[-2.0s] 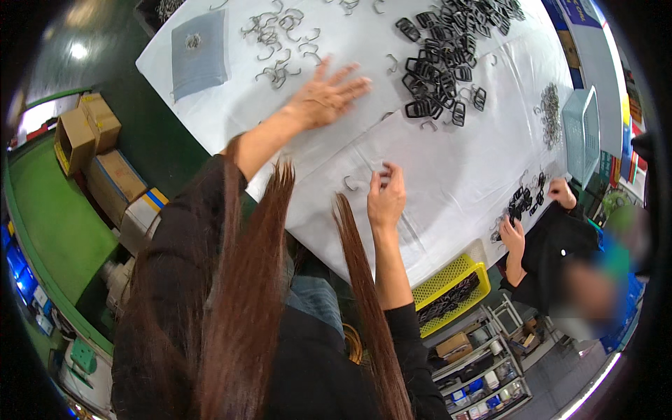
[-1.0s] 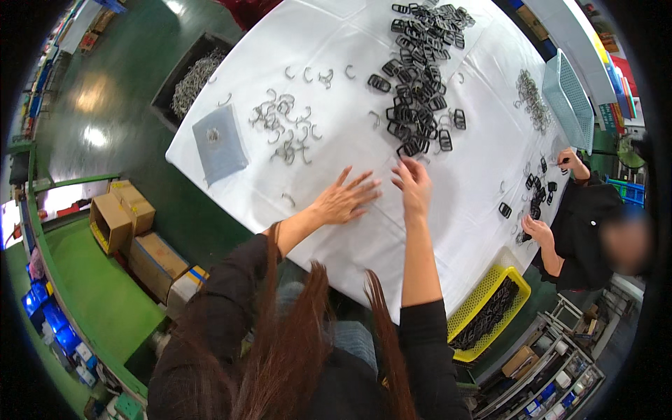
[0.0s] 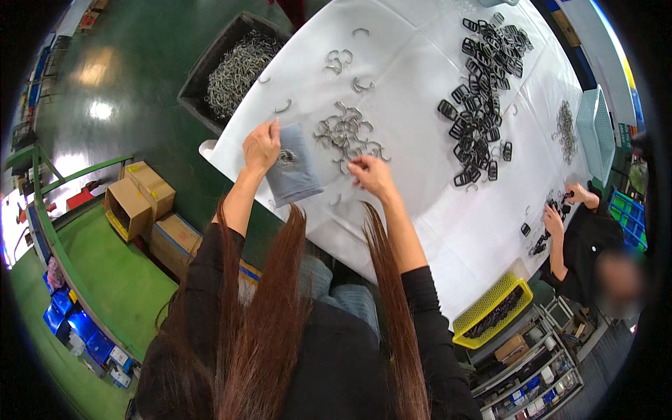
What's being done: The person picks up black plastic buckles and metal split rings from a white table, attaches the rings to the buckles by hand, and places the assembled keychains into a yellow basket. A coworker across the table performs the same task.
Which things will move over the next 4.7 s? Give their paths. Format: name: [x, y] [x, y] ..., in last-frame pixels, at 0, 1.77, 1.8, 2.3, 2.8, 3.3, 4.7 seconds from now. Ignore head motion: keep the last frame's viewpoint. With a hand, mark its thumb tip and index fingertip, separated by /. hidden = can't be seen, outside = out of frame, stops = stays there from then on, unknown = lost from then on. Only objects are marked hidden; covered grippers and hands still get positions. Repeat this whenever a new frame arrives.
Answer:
blue-gray plastic pouch: [292, 165] [418, 249] stops
cluster of metal hooks: [346, 131] [335, 129] [333, 128] [264, 103] stops
handful of black buckles: hidden hidden hidden hidden hidden [456, 197] [458, 236]
left hand: [279, 122]/[274, 131] [391, 151]/[405, 129] [377, 142]/[389, 119] [326, 84]/[332, 61] [410, 139]/[433, 117] [400, 148]/[405, 140] [428, 168]/[429, 157]
right hand: [346, 169]/[350, 166] [427, 269]/[436, 260] [428, 271]/[436, 264] [449, 136]/[477, 134] [466, 195]/[468, 192] [452, 193]/[456, 187] [452, 229]/[456, 232]

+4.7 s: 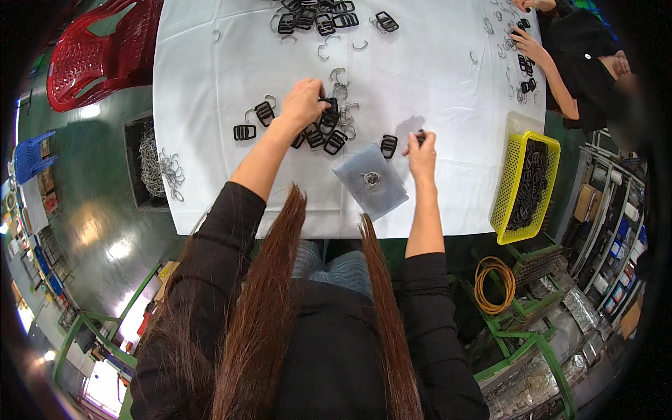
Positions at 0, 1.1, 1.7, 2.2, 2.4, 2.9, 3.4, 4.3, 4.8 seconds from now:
handful of black buckles: [327, 106] [236, 142] [258, 142] [257, 174] [279, 178] [408, 171] [530, 168] hidden hidden
handful of black buckles: [420, 138] [298, 125] [323, 138] [305, 142] [295, 138] [443, 163] [531, 181] hidden hidden
small bunch of black buckles: hidden hidden [329, 110] [329, 110] [329, 110] [329, 110] [329, 110] [340, 121] [338, 101]
left hand: [326, 105]/[319, 95] [240, 133]/[241, 127] [262, 144]/[254, 137] [265, 168]/[269, 159] [285, 168]/[290, 155] [422, 163]/[426, 158] [535, 172]/[526, 152] [344, 124]/[331, 107] [326, 101]/[329, 92]
right hand: [407, 137]/[416, 135] [287, 121]/[299, 111] [314, 146]/[332, 132] [301, 149]/[311, 132] [295, 147]/[303, 132] [434, 165]/[440, 158] [524, 178]/[533, 178] [355, 149]/[353, 138] [355, 104]/[359, 108]

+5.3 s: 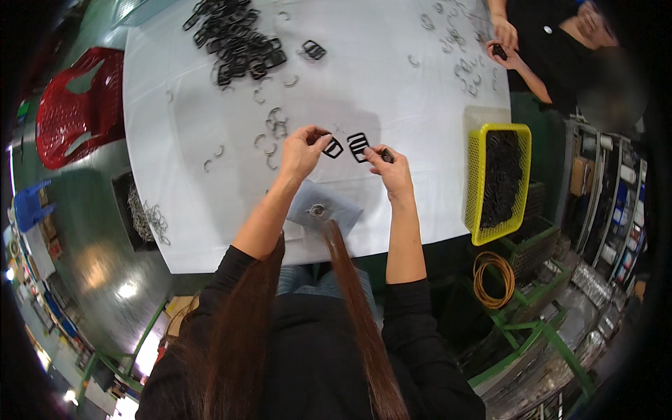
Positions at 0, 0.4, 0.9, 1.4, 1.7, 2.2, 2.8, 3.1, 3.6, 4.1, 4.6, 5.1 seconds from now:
pile of black plastic buckles: [235, 37] [235, 37] [235, 37] [241, 31] [234, 56] [254, 106] [259, 103] [278, 137] stops
small bunch of black buckles: [355, 148] [497, 170] hidden hidden hidden hidden hidden hidden hidden hidden hidden hidden
handful of black buckles: hidden hidden hidden hidden hidden hidden hidden [315, 143] [392, 167] [363, 129] [332, 109] [500, 181]
handful of black buckles: hidden hidden hidden hidden hidden hidden hidden hidden hidden [320, 131] [320, 153] [468, 159]
left hand: [327, 137]/[327, 136] [351, 132]/[352, 127] [172, 89]/[162, 78] [174, 89]/[163, 80] [173, 87]/[163, 79] [174, 89]/[165, 80] [215, 113]/[208, 96] [255, 155]/[249, 140] [301, 152]/[287, 131] [329, 138]/[323, 123] [322, 158]/[314, 143] [474, 162]/[462, 152]
right hand: [366, 150]/[366, 153] [491, 172]/[492, 174] [292, 6]/outside outside [249, 54]/[247, 44] outside [247, 137]/[236, 122] [319, 145]/[307, 137] [392, 151]/[388, 154] [354, 138]/[365, 130] [329, 118]/[344, 107] [491, 171]/[492, 174]

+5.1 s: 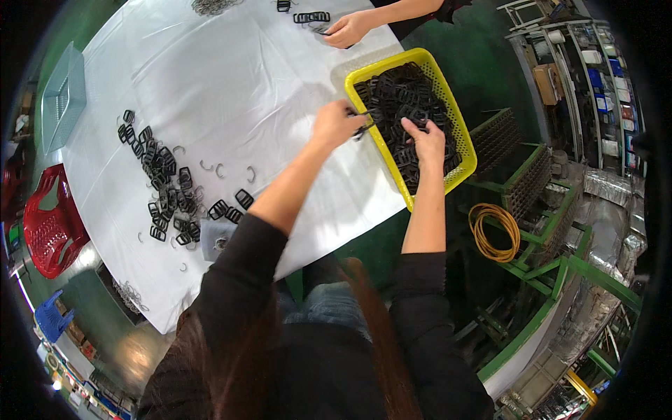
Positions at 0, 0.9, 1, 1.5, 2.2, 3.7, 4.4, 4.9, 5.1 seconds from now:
handful of black buckles: hidden [205, 219] [189, 228] [181, 202] [176, 157] [169, 217] hidden hidden hidden
handful of black buckles: hidden [258, 198] [248, 205] [243, 170] [223, 149] [213, 183] [395, 99] hidden hidden
left hand: [364, 122]/[349, 119] [205, 215]/[202, 209] [183, 218]/[186, 215] [186, 198]/[182, 199] [178, 159]/[171, 160] [174, 214]/[172, 214] [304, 118]/[277, 102] [185, 187]/[179, 184] [182, 180]/[174, 176]
right hand: [400, 121]/[407, 123] [251, 204]/[249, 189] [249, 209]/[248, 196] [227, 157]/[227, 157] [207, 147]/[215, 150] [202, 191]/[215, 188] [380, 107]/[396, 88] [224, 163]/[222, 159] [227, 155]/[232, 150]

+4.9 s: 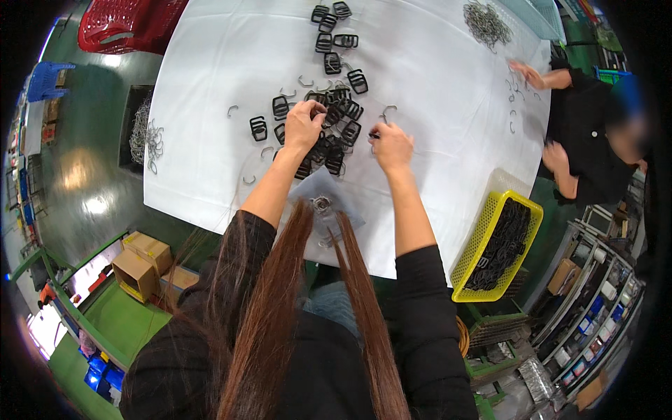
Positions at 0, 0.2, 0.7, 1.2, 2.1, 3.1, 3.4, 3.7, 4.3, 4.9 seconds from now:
handful of black buckles: [317, 111] [324, 104] [317, 104] [275, 115] [234, 109] [253, 143] [289, 137] [254, 139] [344, 175] [509, 217]
handful of black buckles: [375, 135] [390, 143] [392, 147] [400, 103] [288, 108] [288, 114] [334, 123] [290, 164] [403, 196] [512, 246]
left hand: [322, 116]/[318, 109] [330, 111]/[327, 100] [316, 112]/[319, 98] [271, 117]/[275, 116] [228, 100]/[235, 97] [268, 141]/[264, 144] [298, 143]/[282, 131] [252, 135]/[254, 134] [355, 161]/[362, 160] [504, 224]/[500, 198]
right hand: [374, 138]/[373, 132] [392, 141]/[395, 140] [398, 134]/[394, 132] [394, 82]/[383, 85] [290, 116]/[295, 100] [286, 116]/[292, 107] [322, 134]/[328, 126] [290, 173]/[296, 151] [406, 194]/[406, 191] [502, 240]/[517, 241]

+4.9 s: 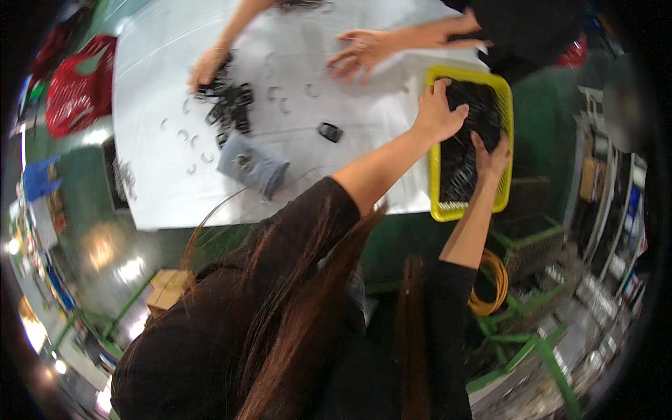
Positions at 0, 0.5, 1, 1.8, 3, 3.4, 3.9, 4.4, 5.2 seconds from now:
handful of black buckles: hidden [225, 130] [234, 142] [223, 109] [317, 138] [292, 134] [452, 126] hidden hidden
handful of black buckles: hidden [273, 104] [306, 117] [337, 129] [347, 127] [329, 87] [478, 145] hidden hidden
left hand: [454, 107]/[436, 82] [229, 136]/[216, 127] [236, 142]/[225, 136] [223, 97]/[233, 98] [319, 139]/[312, 126] [297, 131]/[294, 128] [448, 128]/[438, 112] [235, 101]/[227, 92] unknown
right hand: [471, 131]/[493, 127] [274, 129]/[267, 111] [311, 114]/[318, 117] [350, 110]/[347, 114] [344, 130]/[353, 126] [333, 98]/[341, 86] [464, 148]/[480, 146] [359, 131]/[378, 115] [270, 4]/[264, 1]

